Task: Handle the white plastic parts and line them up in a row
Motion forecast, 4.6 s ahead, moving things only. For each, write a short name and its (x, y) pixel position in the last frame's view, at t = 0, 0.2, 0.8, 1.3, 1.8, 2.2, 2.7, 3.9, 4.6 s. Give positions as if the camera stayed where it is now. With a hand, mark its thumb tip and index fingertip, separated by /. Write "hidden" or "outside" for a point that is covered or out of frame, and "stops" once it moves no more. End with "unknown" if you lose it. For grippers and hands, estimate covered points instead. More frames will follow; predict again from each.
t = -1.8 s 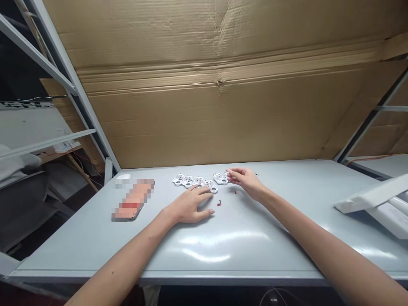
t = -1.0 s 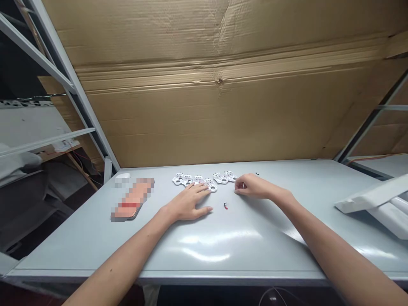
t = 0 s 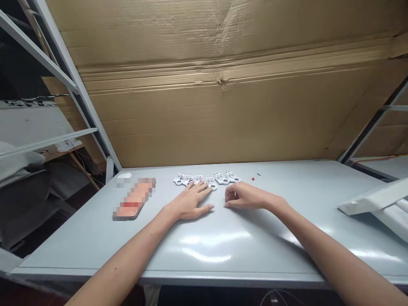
white plastic ring part: (211, 184) (211, 184) (214, 189) (217, 193) (216, 193) (216, 194) (216, 194) (210, 181) (210, 181)
white plastic ring part: (221, 178) (221, 178) (221, 178) (221, 178) (221, 178) (221, 178) (221, 178) (223, 182) (211, 198)
small red and black clip: (226, 204) (225, 200) (220, 180) (225, 177) (223, 180) hidden hidden hidden hidden
left hand: (214, 208)/(214, 189) (214, 207)/(214, 189) (217, 213)/(221, 198) (215, 210)/(220, 197) (212, 211)/(218, 198) (212, 213)/(216, 200) (216, 215)/(220, 202) (215, 210)/(214, 206) (199, 196)/(205, 194)
right hand: (227, 206)/(231, 207) (225, 200)/(229, 203) (220, 178)/(219, 181) (224, 176)/(224, 177) (223, 182)/(219, 183) (219, 191)/(215, 194) (221, 186)/(216, 190) (225, 186)/(221, 182) (214, 204)/(207, 190)

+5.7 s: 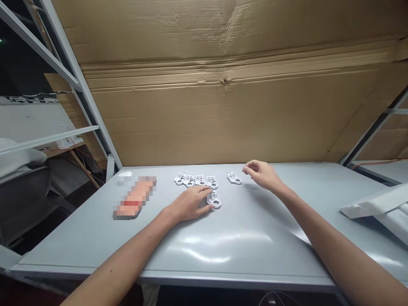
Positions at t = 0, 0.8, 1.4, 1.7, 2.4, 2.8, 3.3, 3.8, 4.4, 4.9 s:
white plastic ring part: (214, 200) (215, 201) (215, 201) (214, 200) (214, 200) (214, 199) (213, 198) (214, 199) (227, 179) (223, 180)
left hand: (214, 207)/(216, 194) (216, 207)/(217, 199) (218, 209)/(216, 195) (212, 199)/(208, 187) (203, 188)/(200, 179) (213, 207)/(210, 193) (212, 205)/(212, 194) (211, 205)/(214, 194) (203, 192)/(203, 186) (203, 194)/(201, 186)
right hand: (244, 169)/(244, 171) (221, 181)/(221, 177) (219, 180)/(216, 179) (218, 182)/(214, 180) (217, 187)/(212, 185) (220, 196)/(214, 202) (218, 198)/(214, 204) (216, 206)/(207, 196) (227, 185)/(220, 174) (223, 186)/(217, 178)

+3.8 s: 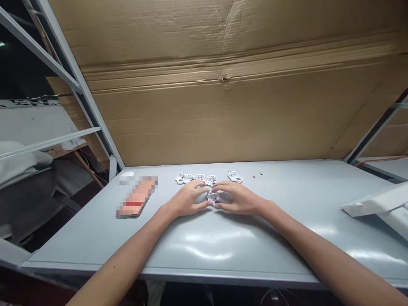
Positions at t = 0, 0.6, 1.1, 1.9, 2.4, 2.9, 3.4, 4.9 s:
white plastic ring part: (214, 199) (227, 179) (223, 180) stops
white plastic ring part: (235, 177) hidden hidden (239, 178) (209, 199) (209, 199) (210, 199) (213, 199)
tiny red piece: (254, 177) (254, 177) (254, 177) (254, 177) (254, 177) (254, 177) (244, 171) hidden
left hand: (211, 204)/(214, 193) (203, 192)/(203, 185) (203, 194)/(201, 185) (202, 192)/(201, 184) (198, 186)/(201, 182) (211, 203)/(210, 190) (212, 207)/(211, 193) (210, 206)/(212, 194)
right hand: (216, 205)/(207, 196) (228, 184)/(220, 173) (223, 185)/(217, 177) (240, 180)/(233, 176) (208, 207)/(204, 197) (259, 178)/(255, 177) (245, 170)/(242, 172) (215, 196)/(211, 202)

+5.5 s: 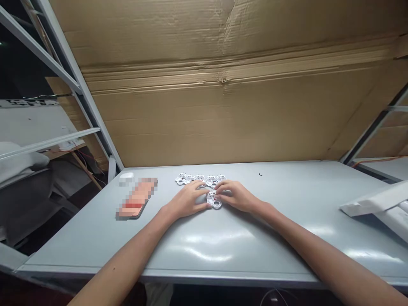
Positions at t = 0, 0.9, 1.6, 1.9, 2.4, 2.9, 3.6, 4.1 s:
white plastic ring part: (214, 200) (220, 193) (235, 178) stops
left hand: (212, 206)/(213, 195) (203, 196)/(198, 181) (204, 195)/(202, 184) (203, 193)/(198, 183) (205, 197)/(198, 184) (199, 192)/(188, 181) (206, 200)/(198, 185) (206, 199)/(200, 184)
right hand: (216, 196)/(214, 201) (222, 200)/(215, 188) (237, 182)/(229, 170) (234, 183)/(226, 174) (214, 201)/(215, 185) (211, 203)/(212, 186) (210, 202)/(214, 184) (211, 199)/(214, 184)

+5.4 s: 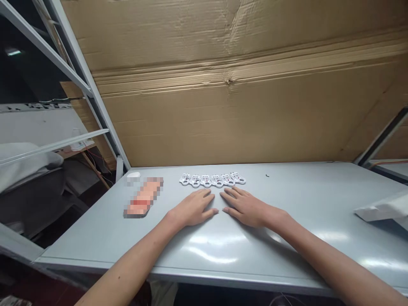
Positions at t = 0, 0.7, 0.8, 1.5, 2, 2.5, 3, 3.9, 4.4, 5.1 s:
white plastic ring part: (185, 179) (188, 179) (187, 179) (189, 178) (213, 198) (216, 199) (216, 199) (217, 201) (217, 203) (186, 182)
small red and black clip: hidden hidden hidden hidden hidden hidden hidden (226, 181) (231, 176) (254, 180)
left hand: (218, 211)/(215, 203) (194, 182)/(196, 176) (187, 181)/(189, 172) (194, 181)/(192, 166) (217, 210)/(216, 190) (221, 210)/(219, 196) (221, 210)/(218, 197) (221, 210)/(216, 202) (221, 213)/(220, 200) (187, 188)/(187, 178)
right hand: (223, 209)/(220, 200) (221, 211)/(220, 203) (221, 211)/(221, 202) (221, 211)/(221, 202) (223, 196)/(218, 196) (220, 199)/(216, 201) (223, 192)/(218, 197) (233, 183)/(228, 178) (235, 171)/(230, 174) (258, 183)/(257, 190)

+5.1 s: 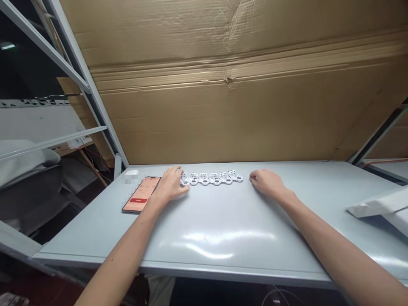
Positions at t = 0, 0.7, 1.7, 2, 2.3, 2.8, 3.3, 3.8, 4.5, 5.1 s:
white plastic ring part: (194, 178) (194, 178) (194, 178) (195, 179) (211, 193) stops
left hand: (185, 185)/(185, 176) (184, 182)/(185, 174) (195, 184)/(196, 173) (198, 185)/(198, 173) (216, 205)/(215, 187) (218, 207)/(215, 191) (217, 205)/(215, 193) stops
right hand: (255, 181)/(253, 188) (216, 204)/(213, 200) (216, 204)/(213, 200) (216, 204)/(212, 199) (221, 188)/(217, 187) (219, 197)/(214, 199) (219, 189)/(214, 192) (233, 181)/(230, 172) (229, 181)/(229, 180) (228, 176)/(223, 175)

